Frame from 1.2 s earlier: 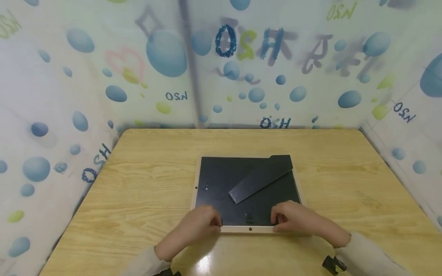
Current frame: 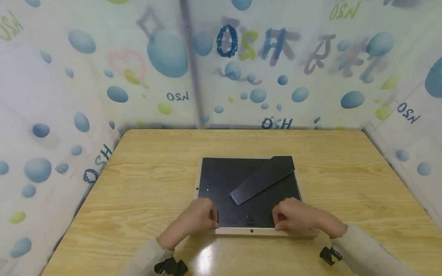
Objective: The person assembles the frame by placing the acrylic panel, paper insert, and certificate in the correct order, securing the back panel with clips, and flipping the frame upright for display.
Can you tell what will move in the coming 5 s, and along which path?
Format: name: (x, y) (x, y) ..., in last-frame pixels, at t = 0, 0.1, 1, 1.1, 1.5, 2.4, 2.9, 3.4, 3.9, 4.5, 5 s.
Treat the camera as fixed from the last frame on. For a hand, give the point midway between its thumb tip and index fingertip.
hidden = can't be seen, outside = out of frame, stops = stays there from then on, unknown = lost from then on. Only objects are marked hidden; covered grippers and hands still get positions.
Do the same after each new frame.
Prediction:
left hand: (213, 226) (213, 226) (213, 224) (213, 224) (214, 226) (241, 189) (243, 191) (242, 190) (239, 190) stops
right hand: (273, 229) (273, 228) (274, 225) (274, 225) (273, 225) (291, 174) (290, 171) (292, 164) (289, 162) stops

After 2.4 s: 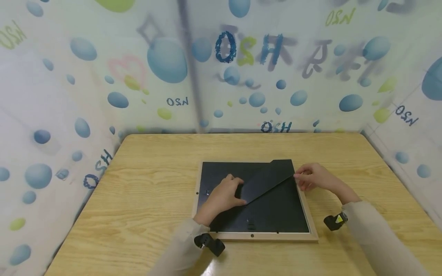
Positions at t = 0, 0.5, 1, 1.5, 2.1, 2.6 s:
right hand: (291, 177) (289, 174) (292, 167) (288, 164) stops

